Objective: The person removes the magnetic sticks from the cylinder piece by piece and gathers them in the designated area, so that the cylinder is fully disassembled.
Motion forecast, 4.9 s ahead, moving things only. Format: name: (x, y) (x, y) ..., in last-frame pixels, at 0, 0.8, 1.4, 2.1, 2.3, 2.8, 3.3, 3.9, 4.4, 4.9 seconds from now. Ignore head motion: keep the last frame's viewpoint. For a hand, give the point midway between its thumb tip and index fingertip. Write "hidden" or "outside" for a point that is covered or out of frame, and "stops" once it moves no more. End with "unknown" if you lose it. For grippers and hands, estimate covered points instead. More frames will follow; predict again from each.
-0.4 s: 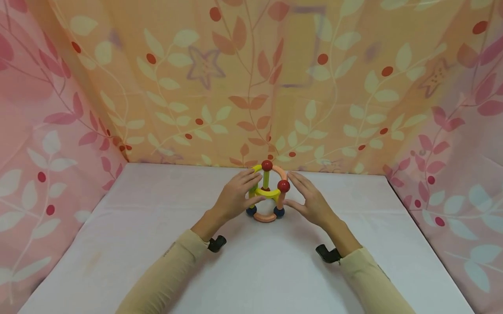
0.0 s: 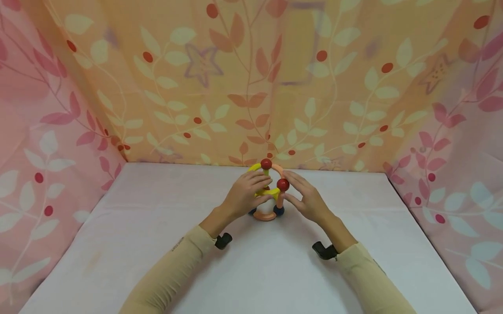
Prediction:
curved yellow magnetic stick: (269, 193) (270, 194) (268, 196) (269, 196) (269, 196) (263, 198) (260, 198) (255, 198) stops
left hand: (271, 190) (272, 196) (272, 197) (272, 197) (272, 198) (272, 198) (271, 194) (260, 183) (250, 180) (251, 183)

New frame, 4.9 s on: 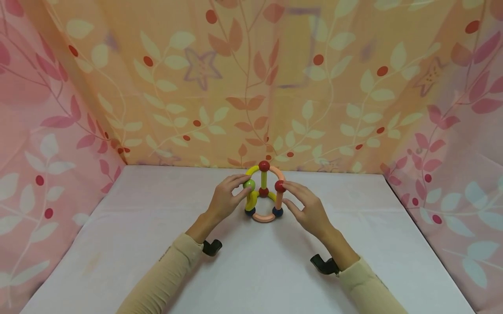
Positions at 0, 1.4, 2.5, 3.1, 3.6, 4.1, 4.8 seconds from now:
curved yellow magnetic stick: (254, 200) (255, 199) (256, 211) (270, 212) (295, 205) (317, 189) (323, 185)
right hand: (282, 195) (251, 197) (253, 206) (268, 209) (293, 203) (315, 186) (323, 186)

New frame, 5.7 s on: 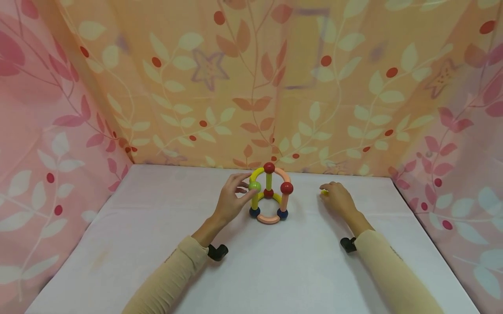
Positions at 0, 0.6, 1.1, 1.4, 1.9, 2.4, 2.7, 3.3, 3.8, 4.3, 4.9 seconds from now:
magnetic stick-and-ball cylinder: (270, 194) (270, 194) (270, 194) (270, 194) (270, 194) (269, 195) (270, 196) (275, 201) stops
curved yellow magnetic stick: (256, 173) (256, 173) (256, 173) (256, 173) (256, 173) (256, 173) (256, 175) (257, 191) (259, 197) stops
green magnetic ball: (255, 187) (255, 187) (255, 187) (255, 187) (255, 187) (255, 187) (256, 190) (270, 203) (274, 208) stops
straight yellow magnetic stick: (255, 201) (255, 201) (255, 201) (255, 201) (255, 201) (254, 200) (256, 203) (268, 217) (272, 221) stops
left hand: (254, 183) (254, 196) (256, 199) (256, 199) (256, 199) (256, 200) (258, 202) (269, 217) (273, 222) (265, 214) (257, 197)
right hand: (321, 193) (292, 196) (282, 201) (282, 201) (282, 202) (282, 202) (283, 203) (287, 199) (289, 199) (301, 200) (278, 207)

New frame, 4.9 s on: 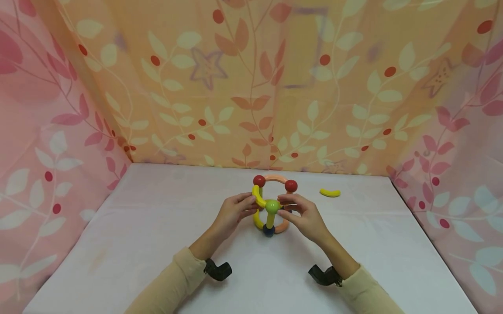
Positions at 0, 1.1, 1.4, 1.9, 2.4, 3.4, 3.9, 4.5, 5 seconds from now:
left hand: (256, 195) (258, 196) (258, 195) (256, 195) (253, 194) (254, 191) (253, 193) (260, 216) (275, 215)

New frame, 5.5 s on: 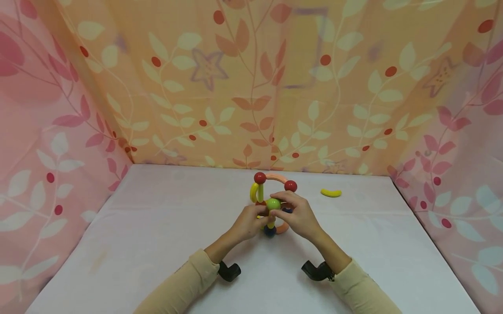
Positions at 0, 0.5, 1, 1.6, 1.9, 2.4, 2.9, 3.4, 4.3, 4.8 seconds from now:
green magnetic ball: (273, 205) (275, 200) (287, 203) (306, 202) (307, 193) (299, 183) (296, 180) (292, 178) (296, 181) (296, 181)
right hand: (269, 205) (272, 200) (285, 203) (304, 201) (305, 193) (298, 181) (299, 179) (296, 176) (302, 192) (282, 209)

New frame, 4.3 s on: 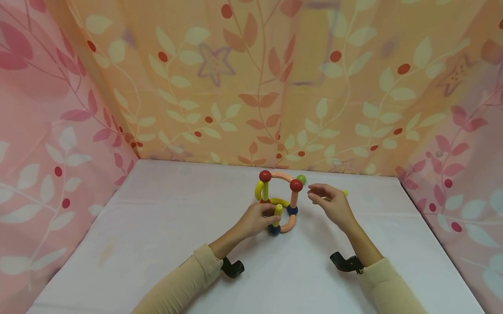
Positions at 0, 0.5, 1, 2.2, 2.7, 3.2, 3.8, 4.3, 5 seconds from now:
straight yellow magnetic stick: (277, 215) (277, 215) (277, 215) (277, 215) (281, 218) (288, 219) (295, 216) (322, 210) (350, 206)
left hand: (280, 217) (279, 216) (273, 220) (274, 231) stops
right hand: (308, 191) (287, 208) (277, 212) (275, 213) (277, 214) (284, 217) (291, 215) (317, 208) (350, 210)

